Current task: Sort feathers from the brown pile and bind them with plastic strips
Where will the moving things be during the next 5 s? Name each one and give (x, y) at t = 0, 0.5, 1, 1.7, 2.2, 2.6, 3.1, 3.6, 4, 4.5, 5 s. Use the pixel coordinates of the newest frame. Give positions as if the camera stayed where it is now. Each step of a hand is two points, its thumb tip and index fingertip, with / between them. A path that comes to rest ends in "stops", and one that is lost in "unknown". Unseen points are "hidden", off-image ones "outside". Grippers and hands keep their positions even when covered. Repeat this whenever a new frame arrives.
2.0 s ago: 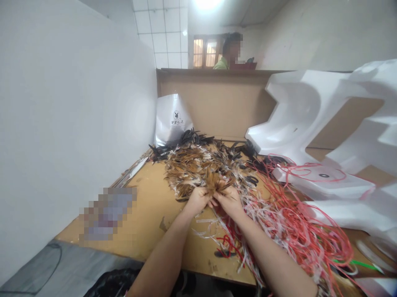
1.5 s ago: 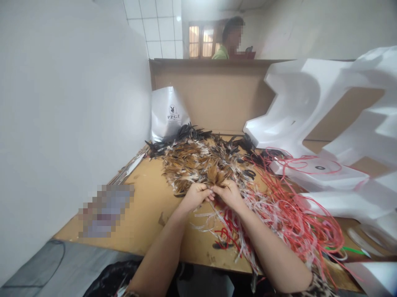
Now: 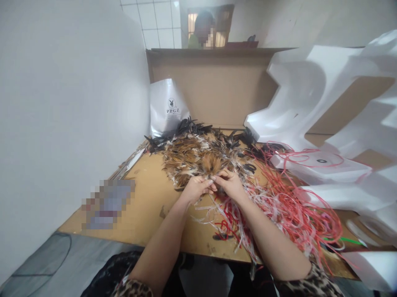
brown feather bundle with white tie: (211, 166) (202, 166) (202, 165) (206, 166) (205, 167) (207, 169) (223, 179) (220, 176) (211, 172) (209, 168) (211, 172)
tangle of red and white plastic strips: (277, 213) (277, 213) (277, 213) (277, 213) (277, 213) (277, 213) (277, 213) (277, 213) (277, 213) (271, 197) (268, 201)
left hand: (213, 181)/(215, 185) (204, 175)/(206, 175) (204, 176)/(207, 176) (207, 178)/(210, 178) (206, 178)/(208, 177) (209, 181)/(212, 181) (220, 195)/(224, 198) (218, 193)/(221, 196) (212, 183)/(213, 182) (210, 181)/(211, 181) (212, 183)/(214, 183)
right hand: (213, 177)/(215, 181) (214, 197)/(217, 199) (214, 193)/(213, 195) (250, 162)/(245, 170) (292, 237)/(284, 242) (352, 208)/(336, 213) outside/(357, 14) (254, 72)/(239, 87) (265, 266)/(251, 254) (247, 197)/(242, 192) (252, 191)/(247, 188)

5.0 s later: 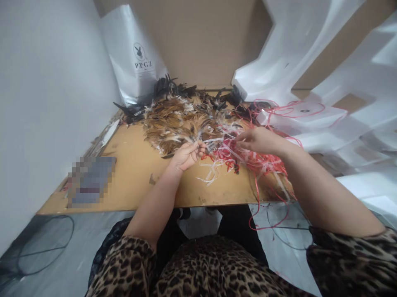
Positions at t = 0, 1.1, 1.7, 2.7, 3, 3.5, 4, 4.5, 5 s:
brown feather bundle with white tie: (197, 133) (195, 130) (201, 132) (214, 135) (200, 130) (206, 141) (204, 135) (202, 148) (216, 141)
tangle of red and white plastic strips: (254, 152) (267, 149) stops
left hand: (199, 144)/(201, 144) (199, 142)/(201, 142) (206, 147)/(206, 151) (215, 153)/(214, 159) (203, 140)/(204, 145) (211, 157)/(211, 164) (205, 145)/(205, 151) (210, 164)/(211, 166) (204, 156)/(206, 159)
right hand: (239, 146)/(234, 144) (214, 134)/(212, 136) (212, 137)/(209, 138) unknown

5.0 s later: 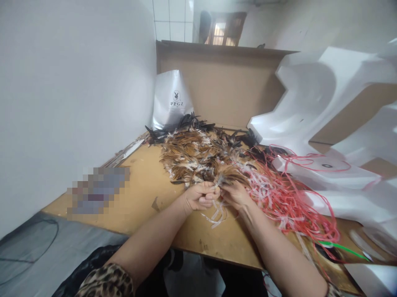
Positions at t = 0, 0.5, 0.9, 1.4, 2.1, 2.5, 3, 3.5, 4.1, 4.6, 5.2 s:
brown feather bundle with white tie: (228, 177) (228, 172) (222, 164) (219, 171) (217, 170) (216, 170) stops
left hand: (215, 190)/(216, 194) (216, 190)/(218, 193) (217, 180)/(217, 183) (221, 183)/(218, 186) (216, 182)/(215, 181) (217, 185)/(215, 182) (216, 185)/(214, 184) (218, 191)/(216, 191) (212, 180)/(209, 179) (212, 181)/(209, 179) (216, 186)/(214, 184)
right hand: (219, 184)/(216, 186) (219, 184)/(220, 181) (223, 177)/(225, 179) (218, 183)/(222, 187) (217, 182)/(219, 185) (216, 181)/(218, 185) (218, 177)/(215, 182) (215, 181)/(216, 185) (216, 182)/(216, 183) (220, 180)/(217, 183) (219, 183)/(214, 183)

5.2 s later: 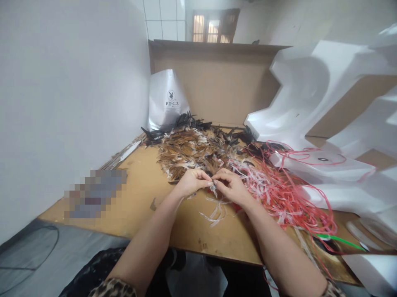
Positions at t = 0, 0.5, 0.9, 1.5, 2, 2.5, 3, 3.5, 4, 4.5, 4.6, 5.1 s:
brown feather bundle with white tie: (212, 171) (212, 171) (212, 171) (212, 170) (212, 171) (214, 169) (216, 169) (215, 170) (216, 165) stops
left hand: (214, 184)/(211, 183) (213, 184)/(212, 182) (211, 183)/(213, 183) (210, 178)/(213, 180) (211, 178)/(214, 181) (211, 177)/(213, 178) (213, 179)/(210, 178) (208, 171)/(216, 186) (215, 176)/(209, 178) (219, 183)/(215, 179) stops
right hand: (216, 182)/(211, 182) (217, 185)/(214, 184) (216, 185)/(215, 186) (216, 179)/(214, 178) (216, 180)/(212, 179) (219, 178)/(217, 178) (224, 174)/(222, 173) (223, 177)/(220, 173) (223, 172)/(221, 171) (217, 175)/(219, 178) (218, 175)/(220, 177) (219, 176)/(219, 180)

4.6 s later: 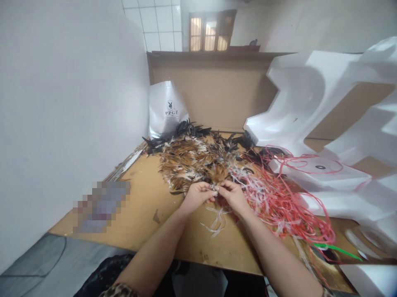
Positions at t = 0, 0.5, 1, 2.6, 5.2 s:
brown feather bundle with white tie: (218, 176) (216, 177) (283, 163) (277, 164) (214, 177)
pile of brown feathers: (185, 164) (185, 164) (185, 164) (179, 168) (178, 168)
left hand: (218, 194)/(214, 191) (215, 194)/(213, 195) (231, 181)/(232, 179) (230, 189)/(229, 182) (224, 185)/(221, 194)
right hand: (217, 188)/(219, 189) (218, 190)/(218, 193) (275, 168)/(274, 172) (272, 167)/(269, 171) (238, 156)/(239, 154)

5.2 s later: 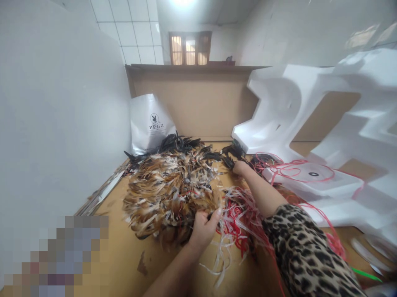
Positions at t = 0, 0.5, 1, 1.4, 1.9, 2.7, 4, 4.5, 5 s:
brown feather bundle with white tie: (210, 202) (210, 201) (212, 199) (213, 199) (209, 197) (202, 196) (201, 194) (225, 171) (230, 166)
dark feather bunch: (228, 160) (185, 164) hidden hidden hidden hidden hidden hidden hidden
dark feather bunch: (236, 150) (236, 150) (222, 157) (211, 156) (216, 155) (205, 162) (211, 157) stops
left hand: (223, 212)/(221, 223) (219, 209)/(219, 220) (219, 208)/(219, 220) (219, 209)/(219, 222) (215, 207)/(214, 218) (211, 205)/(212, 216) (210, 202)/(213, 208) (211, 204)/(209, 193) (210, 203)/(207, 192)
right hand: (231, 168)/(233, 166) (191, 172)/(190, 171) (227, 168)/(228, 164) (208, 170)/(209, 169) (219, 174)/(220, 172) (208, 175)/(210, 172) (212, 194)/(212, 193) (227, 180)/(227, 182) (228, 173)/(234, 175)

